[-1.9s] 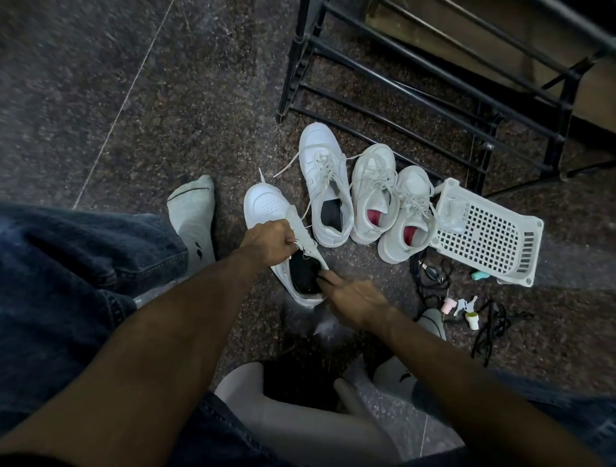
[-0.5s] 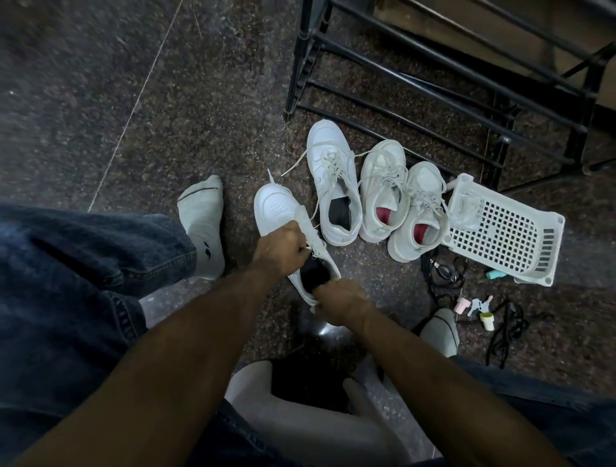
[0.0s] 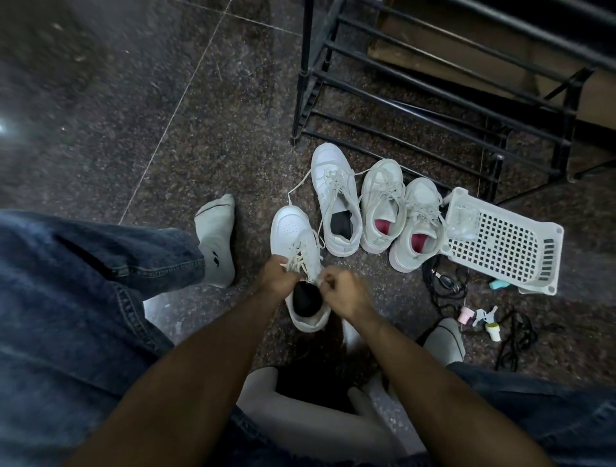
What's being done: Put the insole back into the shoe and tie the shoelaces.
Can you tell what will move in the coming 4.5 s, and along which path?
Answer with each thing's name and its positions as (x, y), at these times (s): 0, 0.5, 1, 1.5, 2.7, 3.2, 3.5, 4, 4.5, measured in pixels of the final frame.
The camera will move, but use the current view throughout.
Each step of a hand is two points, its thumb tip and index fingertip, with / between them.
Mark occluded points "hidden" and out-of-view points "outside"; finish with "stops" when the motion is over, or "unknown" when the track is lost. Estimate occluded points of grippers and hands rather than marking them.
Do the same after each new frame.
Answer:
white sneaker with black insole: (299, 267) (300, 268) (294, 267) (293, 265) (299, 281) (307, 297) (309, 309) stops
left hand: (300, 277)/(291, 263) (279, 231)/(279, 226) (278, 187)/(281, 180) (284, 152)/(281, 144) (280, 279)/(274, 282) (321, 244)/(320, 249) (333, 250)/(339, 264) (366, 244)/(352, 275) (401, 273)/(372, 304)
right hand: (321, 286)/(316, 279) (326, 297)/(318, 296) (333, 292)/(330, 296) (298, 281)/(303, 262) (366, 302)/(361, 304) (331, 292)/(335, 297) (337, 261)/(346, 270) (346, 264)/(335, 284) (361, 291)/(349, 299)

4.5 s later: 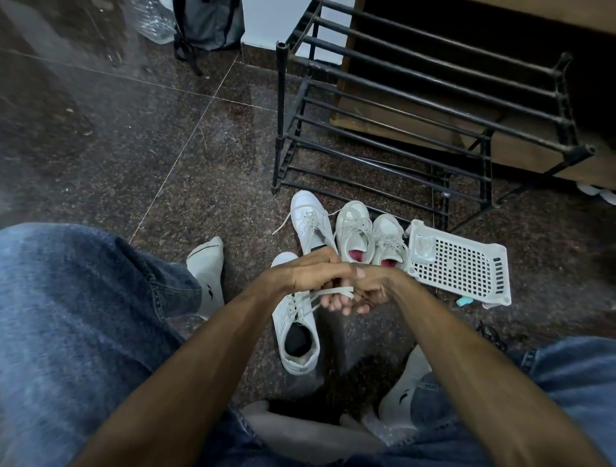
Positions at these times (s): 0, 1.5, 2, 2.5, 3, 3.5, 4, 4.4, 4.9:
white sneaker with black insole: (294, 314) (295, 314) (293, 311) (293, 309) (292, 308) (295, 304) (293, 305) (294, 300) (295, 307)
left hand: (364, 273)/(346, 303) (324, 268)/(335, 267) (264, 262)/(272, 262) (254, 296)/(252, 295) (271, 314)/(267, 318) (273, 271)/(279, 275) (279, 289)/(286, 280) (322, 310)/(318, 316) (303, 302)/(313, 308)
right hand: (338, 301)/(329, 307) (334, 249)/(332, 263) (361, 265)/(361, 270) (355, 297)/(355, 291) (312, 311)/(312, 312) (321, 289)/(322, 293) (334, 275)/(333, 277) (322, 268)/(313, 264) (325, 309)/(319, 308)

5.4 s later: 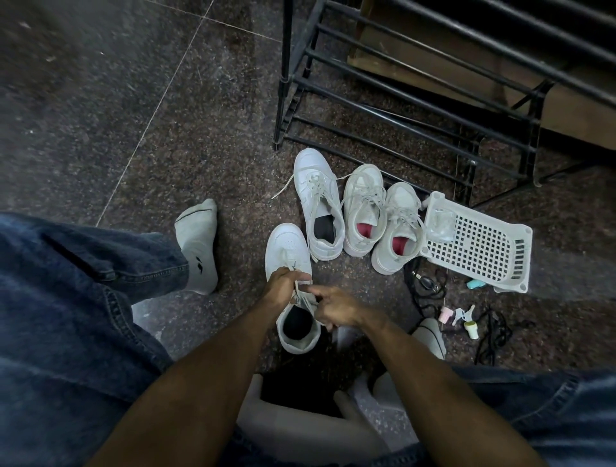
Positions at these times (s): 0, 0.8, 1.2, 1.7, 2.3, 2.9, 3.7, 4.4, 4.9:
left hand: (307, 278)/(311, 280) (290, 299)/(290, 301) (290, 299)/(295, 293) (291, 287)/(294, 286) (287, 290)/(292, 289) (291, 297)/(287, 301) (299, 298)/(294, 302) (278, 294)/(280, 298) (286, 299)/(286, 302)
right hand: (322, 313)/(299, 294) (297, 291)/(298, 296) (300, 293)/(296, 294) (292, 293)/(290, 293) (295, 299)/(288, 297) (298, 304)/(292, 302) (297, 302)/(294, 300) (324, 301)/(316, 301) (321, 309)/(317, 306)

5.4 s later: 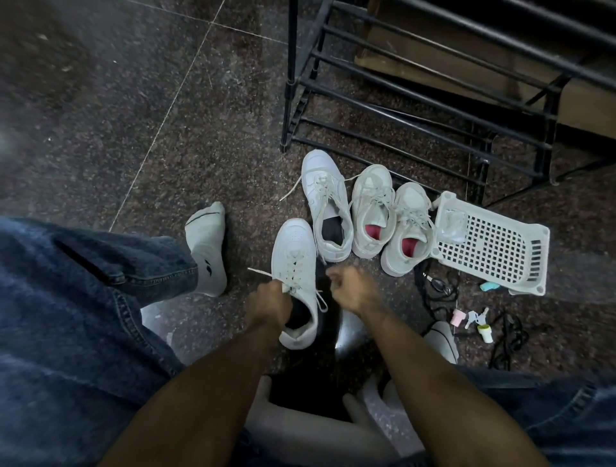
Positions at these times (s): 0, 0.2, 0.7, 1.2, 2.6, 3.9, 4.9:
white sneaker with black insole: (295, 282) (278, 252) (245, 199) (248, 214) stops
white sneaker with black insole: (326, 205) (326, 202) (330, 233) (325, 280) (333, 296) (342, 314) (344, 317)
left hand: (280, 293)/(278, 293) (266, 266)/(262, 271) (232, 221)/(224, 218) (280, 249)/(271, 226) (339, 256)/(339, 255) (461, 224)/(451, 231) (467, 155)/(475, 155)
right hand: (336, 286)/(324, 276) (330, 252)/(328, 234) (334, 289)/(324, 280) (320, 319)/(316, 324) (368, 290)/(373, 299) (388, 223)/(374, 253) (429, 196)/(427, 204)

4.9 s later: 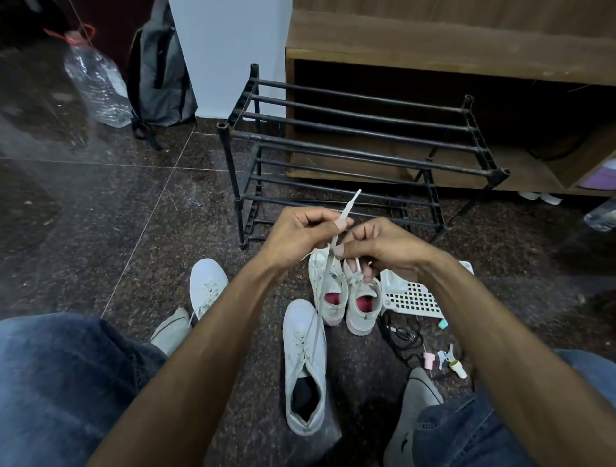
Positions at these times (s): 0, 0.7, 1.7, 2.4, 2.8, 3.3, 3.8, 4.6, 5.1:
left hand: (344, 224)/(349, 223) (336, 230)/(343, 234) (333, 212)/(338, 211) (339, 234)/(342, 243) (329, 252)/(322, 257) (304, 264)/(307, 268) (204, 314)/(205, 315) (294, 332)/(296, 323) (297, 342)/(300, 341)
right hand: (334, 253)/(338, 260) (368, 228)/(368, 225) (330, 244)/(324, 253) (334, 234)/(343, 254) (341, 270)/(353, 283) (343, 257)/(345, 275) (404, 312)/(410, 321) (319, 343)/(315, 343) (319, 344)/(314, 346)

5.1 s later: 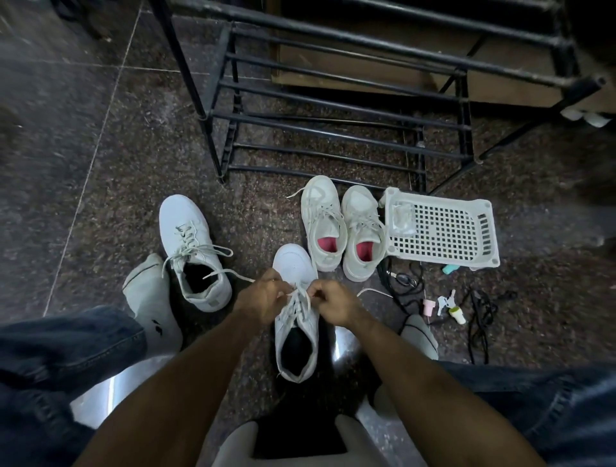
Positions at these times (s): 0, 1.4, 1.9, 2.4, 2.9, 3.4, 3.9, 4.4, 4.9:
left hand: (287, 296)/(291, 293) (281, 295)/(280, 280) (302, 294)/(311, 304) (293, 291)/(307, 309) (296, 293)/(306, 301) (288, 322)/(292, 318) (286, 319)/(288, 322) (284, 314)/(283, 313) (292, 321)/(289, 318)
right hand: (313, 301)/(307, 303) (337, 280)/(337, 284) (317, 285)/(307, 275) (323, 328)/(311, 323) (291, 324)/(290, 331) (296, 321)/(294, 322) (294, 323)/(288, 325) (303, 324)/(295, 317) (298, 322)/(294, 322)

